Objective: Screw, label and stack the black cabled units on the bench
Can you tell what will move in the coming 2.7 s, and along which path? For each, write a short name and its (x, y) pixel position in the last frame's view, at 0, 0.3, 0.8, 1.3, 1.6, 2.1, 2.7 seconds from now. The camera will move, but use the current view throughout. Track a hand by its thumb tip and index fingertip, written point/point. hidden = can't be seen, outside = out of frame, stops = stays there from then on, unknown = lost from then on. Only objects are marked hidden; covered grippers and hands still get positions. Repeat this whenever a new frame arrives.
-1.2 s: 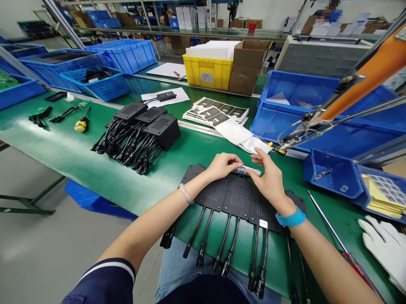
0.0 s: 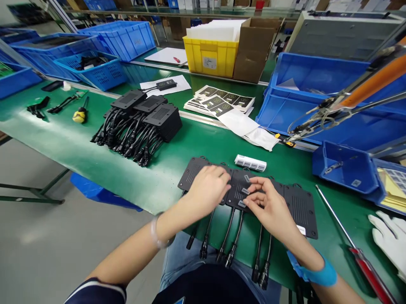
small white label: (246, 191) (245, 192) (244, 193) (244, 192) (244, 189) (239, 187) (207, 198)
small white label: (247, 179) (247, 185) (247, 187) (247, 188) (247, 185) (248, 180) (217, 188)
left hand: (228, 184)/(230, 182) (235, 223)/(237, 209) (243, 235)/(236, 207) (243, 242)/(240, 209) (244, 240)/(240, 210) (246, 226)/(238, 204) (208, 218)/(207, 198)
right hand: (245, 196)/(249, 183) (244, 199)/(250, 189) (242, 197)/(250, 192) (242, 199)/(251, 193) (242, 197)/(251, 190) (245, 188)/(252, 184) (214, 193)/(220, 190)

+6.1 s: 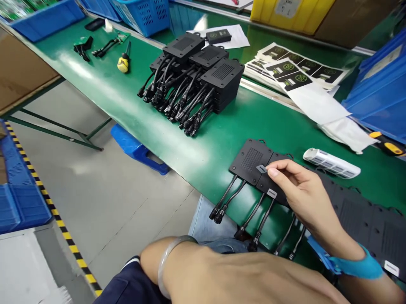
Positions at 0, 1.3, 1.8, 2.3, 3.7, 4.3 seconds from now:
small white label: (261, 169) (245, 174) stops
left hand: outside/(299, 295) (243, 211)/(241, 182) (244, 211)/(237, 175) (244, 213)/(241, 177) (218, 167)/(227, 156) (238, 165)/(236, 146)
right hand: (267, 170)/(266, 173) (249, 170)/(247, 176) stops

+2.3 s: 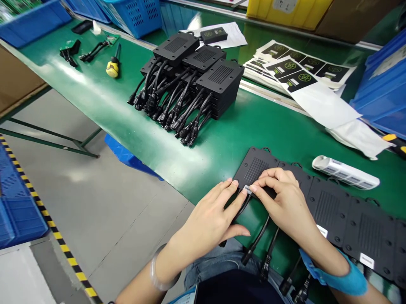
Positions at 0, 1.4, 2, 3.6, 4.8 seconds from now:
black cabled unit: (255, 168) (255, 168) (257, 172) (284, 183) (286, 186)
black cabled unit: (291, 179) (291, 179) (291, 179) (291, 179) (309, 202)
black cabled unit: (329, 211) (329, 211) (329, 211) (345, 218) (355, 226)
left hand: (252, 237)/(247, 192) (220, 182)/(230, 170) (242, 179)/(239, 157) (341, 261)/outside (296, 232)/(332, 161)

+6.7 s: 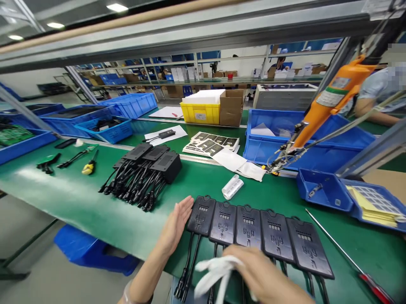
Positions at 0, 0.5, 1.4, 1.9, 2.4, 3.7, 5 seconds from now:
white work glove: (219, 272) (281, 270) (399, 266) stops
white backing sheet with two stickers: (225, 157) (224, 156) (250, 285) (262, 303) (232, 270) (211, 233) (211, 233)
black and green faceplate sticker: hidden hidden (299, 271) (317, 297) outside (315, 240) (310, 239)
black and green faceplate sticker: hidden hidden (253, 286) outside (241, 298) (218, 236) (218, 236)
left hand: (178, 202)/(192, 197) (225, 163)/(223, 156) (243, 267)/(238, 295) (295, 302)/(294, 280) (278, 275)/(281, 287) outside/(296, 257) outside/(301, 261)

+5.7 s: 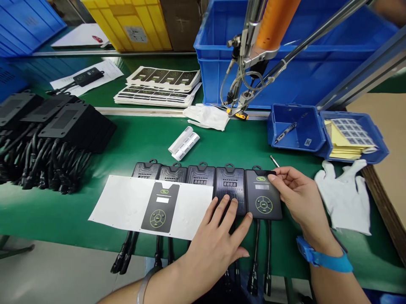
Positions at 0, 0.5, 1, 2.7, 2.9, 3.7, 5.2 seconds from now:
white backing sheet with two stickers: (151, 206) (151, 206) (151, 210) (238, 18) (229, 40) stops
black and green faceplate sticker: (160, 207) (160, 207) hidden hidden (244, 210) (199, 191) (193, 192)
left hand: (249, 253)/(251, 213) (249, 253)/(251, 213) (179, 212)/(195, 187) (216, 37)/(236, 3) (178, 103)/(194, 84) (169, 227)/(177, 215) (176, 230)/(181, 212)
right hand: (268, 175)/(271, 176) (267, 177)/(272, 169) (285, 180)/(285, 171) unknown

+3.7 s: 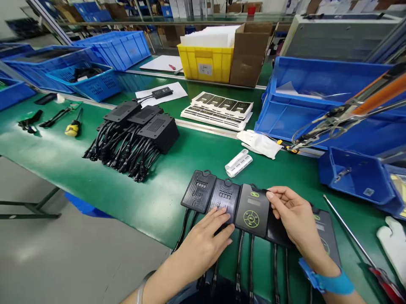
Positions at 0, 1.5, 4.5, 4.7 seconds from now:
black and green faceplate sticker: (252, 210) (251, 209) (284, 267) hidden
sheet of black faceplate stickers: (222, 104) (222, 104) (241, 147) (253, 208)
black and green faceplate sticker: hidden hidden (258, 171) (255, 253)
left hand: (230, 237)/(236, 228) (235, 242)/(238, 225) (231, 223)/(217, 193) (215, 302)/(216, 264)
right hand: (266, 191)/(267, 192) (263, 193)/(265, 192) (329, 224)/(284, 191) (285, 222)/(287, 181)

